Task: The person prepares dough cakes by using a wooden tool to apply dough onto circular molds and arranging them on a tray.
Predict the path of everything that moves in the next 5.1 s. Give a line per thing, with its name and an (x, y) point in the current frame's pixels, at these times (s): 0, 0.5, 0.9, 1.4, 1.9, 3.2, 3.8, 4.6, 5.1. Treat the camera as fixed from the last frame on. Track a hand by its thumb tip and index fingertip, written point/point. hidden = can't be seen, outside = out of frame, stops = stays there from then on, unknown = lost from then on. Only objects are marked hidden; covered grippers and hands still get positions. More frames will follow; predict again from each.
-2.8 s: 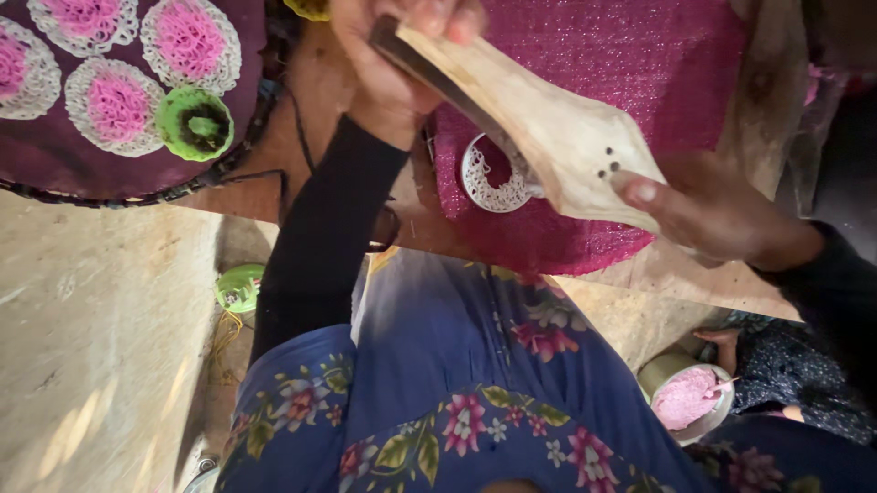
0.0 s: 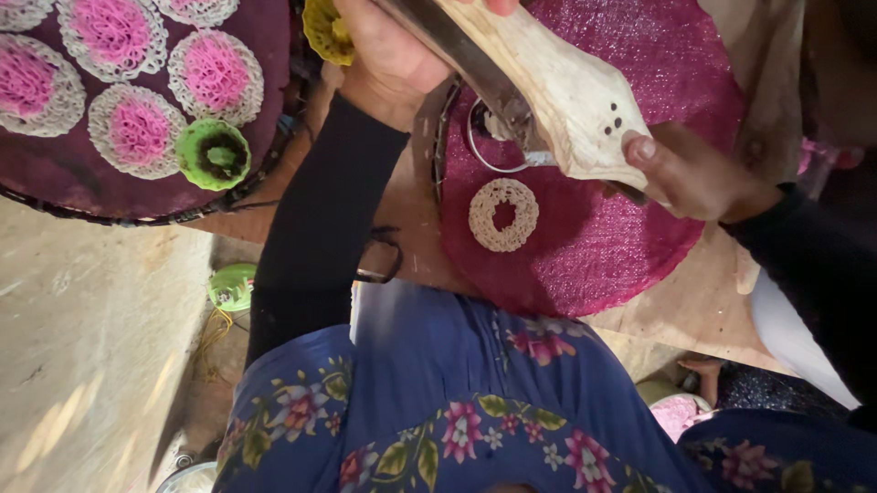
wooden press plunger: (569, 103) (597, 98) (524, 81) (625, 79) (352, 27) (819, 272) outside (826, 49) (765, 41)
wooden press barrel with handles: (504, 107) (535, 119) (468, 98) (554, 95) (139, 55) (634, 318) (642, 324) (688, 308) (675, 281)
right hand: (642, 139)/(610, 182) (646, 130)/(687, 192) (588, 122)/(619, 180) (728, 129)/(662, 156) (498, 134)/(546, 49) outside outside outside outside

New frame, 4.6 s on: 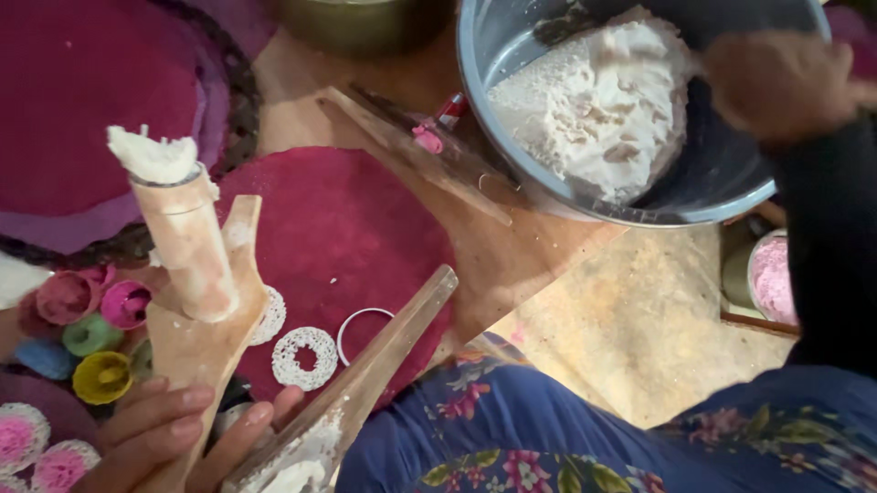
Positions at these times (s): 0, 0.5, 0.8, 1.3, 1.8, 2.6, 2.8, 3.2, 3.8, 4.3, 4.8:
wooden press plunger: (199, 308) (201, 305) (200, 302) (193, 293) (190, 307) (208, 237) (169, 282) (105, 269) (122, 279) (131, 280) (200, 235)
wooden press barrel with handles: (295, 459) (301, 432) (298, 435) (280, 433) (280, 447) (332, 318) (331, 326) (274, 313) (312, 328) (304, 311) (12, 406)
wooden-handled dough spatula: (706, 66) (666, 42) (649, 31) (630, 40) (597, 94) (428, 370) outside outside outside (316, 428) (589, 195)
left hand: (297, 400)/(261, 408) (297, 385)/(262, 401) (277, 385)/(247, 393) (274, 388)/(239, 381) (270, 387)/(235, 393) (314, 259)/(284, 279) (306, 277)/(263, 293) (274, 254)/(232, 264) (273, 268)/(235, 288) (225, 237)/(182, 233) (190, 250)/(137, 236)
right hand: (720, 74)/(736, 88) (671, 22)/(672, 16) (632, 51)/(622, 49) (592, 50)/(599, 51) (658, 15)/(661, 14) (558, 251)/(536, 230) (446, 301)/(422, 285) (564, 366)/(533, 337) (421, 343)/(385, 313) (447, 303)/(439, 280) (614, 154)/(602, 140)

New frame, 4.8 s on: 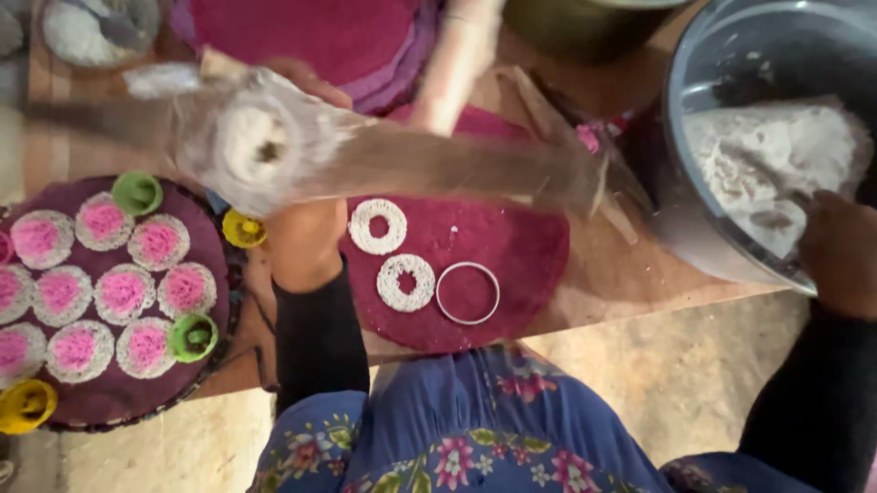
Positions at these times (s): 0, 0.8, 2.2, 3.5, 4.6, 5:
wooden press plunger: (445, 89) (533, 198) (528, 284) (586, 105) (475, 209) (458, 214)
wooden press barrel with handles: (260, 144) (271, 263) (478, 308) (558, 142) (429, 235) (421, 248)
wooden-handled dough spatula: (788, 192) (690, 183) (690, 183) (690, 183) hidden hidden
left hand: (428, 99)/(409, 65) (317, 246)/(284, 229) (495, 326)/(486, 292) (365, 273)/(347, 267) (228, 202)/(298, 190) (243, 210)/(311, 188)
right hand: (786, 194)/(779, 179) (521, 219)/(551, 166) (517, 374)/(548, 252) (585, 151)/(561, 131) (566, 246)/(539, 247) (545, 206)/(531, 230)

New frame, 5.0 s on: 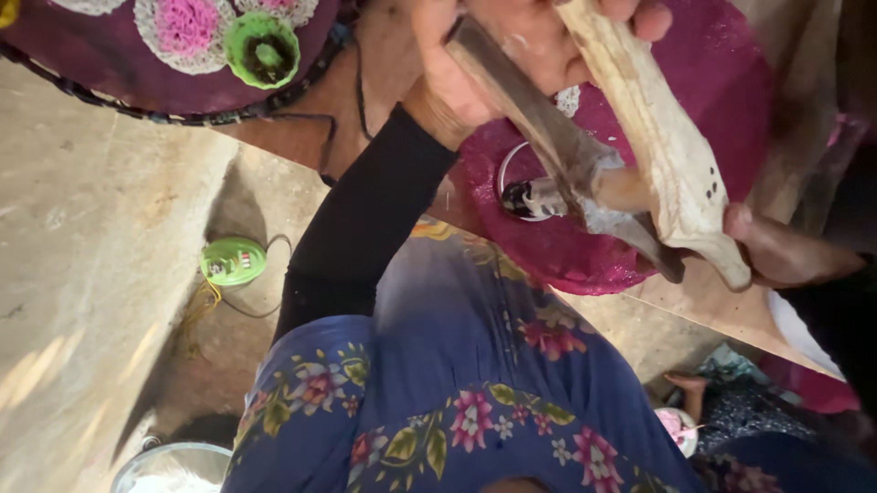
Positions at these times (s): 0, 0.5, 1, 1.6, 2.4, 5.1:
wooden press plunger: (671, 171) (624, 169) (629, 171) (593, 172) (611, 135) (755, 152)
wooden press barrel with handles: (582, 178) (558, 176) (566, 177) (538, 181) (458, 57) (686, 142)
left hand: outside/(575, 6) outside/(485, 43) (464, 12)/(497, 44) (409, 6)/(454, 34) (592, 177)/(578, 91) outside/(687, 25)
right hand: (736, 215)/(663, 216) (691, 210)/(673, 244) (691, 209)/(678, 249) (651, 216)/(658, 264) (515, 226)/(527, 183) (770, 199)/(750, 233)

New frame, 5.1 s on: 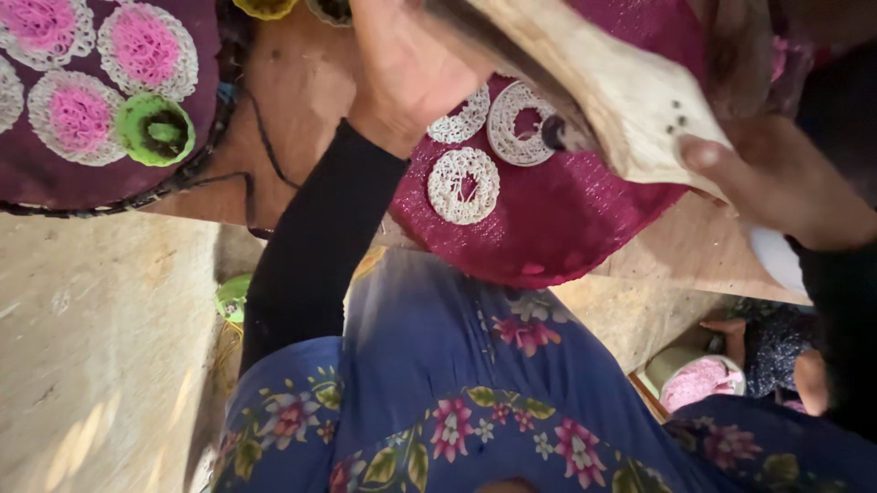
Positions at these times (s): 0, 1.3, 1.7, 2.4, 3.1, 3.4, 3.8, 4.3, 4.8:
wooden press plunger: (637, 110) (358, 94) (652, 229) outside outside outside outside (569, 12) outside
wooden press barrel with handles: (569, 116) hidden (536, 228) (566, 262) (490, 274) (441, 262) (346, 237) (480, 261) (700, 192)
left hand: outside/(506, 13) (436, 104)/(413, 68) (622, 143)/(619, 113) (589, 287)/(611, 251) (473, 185)/(487, 212) (402, 194)/(424, 183) (294, 168)/(295, 124) (465, 185)/(511, 123) (722, 121)/(782, 59)
right hand: (681, 145)/(684, 178) (563, 218)/(648, 121) (846, 62)/outside (807, 231)/outside outside outside outside (853, 174)/(850, 177) outside

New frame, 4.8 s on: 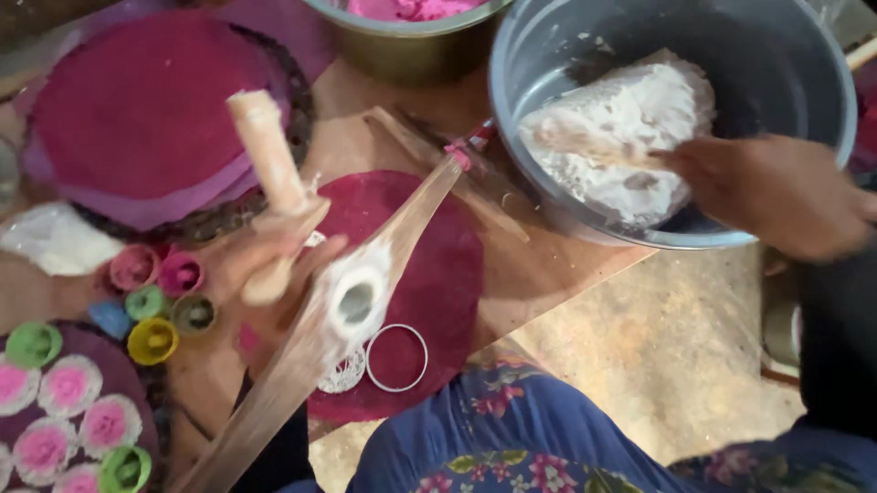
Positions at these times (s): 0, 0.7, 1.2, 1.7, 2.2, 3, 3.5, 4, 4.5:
wooden press plunger: (284, 205) (231, 172) (170, 161) (169, 175) (372, 272) (484, 248) (486, 270) (487, 314) (476, 262)
wooden press barrel with handles: (354, 301) (369, 238) (313, 184) (310, 203) (144, 286) (355, 313) (391, 338) (445, 349) (434, 302)
wooden-handled dough spatula: (651, 160) (413, 261) (401, 237) (422, 240) (475, 221) (572, 185) (572, 185) (572, 185) hidden
left hand: (340, 264)/(312, 242) (344, 188)/(333, 189) (248, 148)/(201, 166) (262, 164)/(205, 186) (229, 215)/(192, 203) (381, 306)/(356, 286) (409, 353)/(394, 315) (456, 374)/(441, 353) (340, 336)/(356, 284)
right hand: (680, 178)/(668, 165) (466, 266)/(440, 232) (453, 255)/(449, 230) (468, 257)/(461, 234) (629, 157)/(639, 145) (489, 292)/(478, 200) (480, 346)/(457, 237) (485, 377)/(464, 276) (558, 271)/(533, 269)

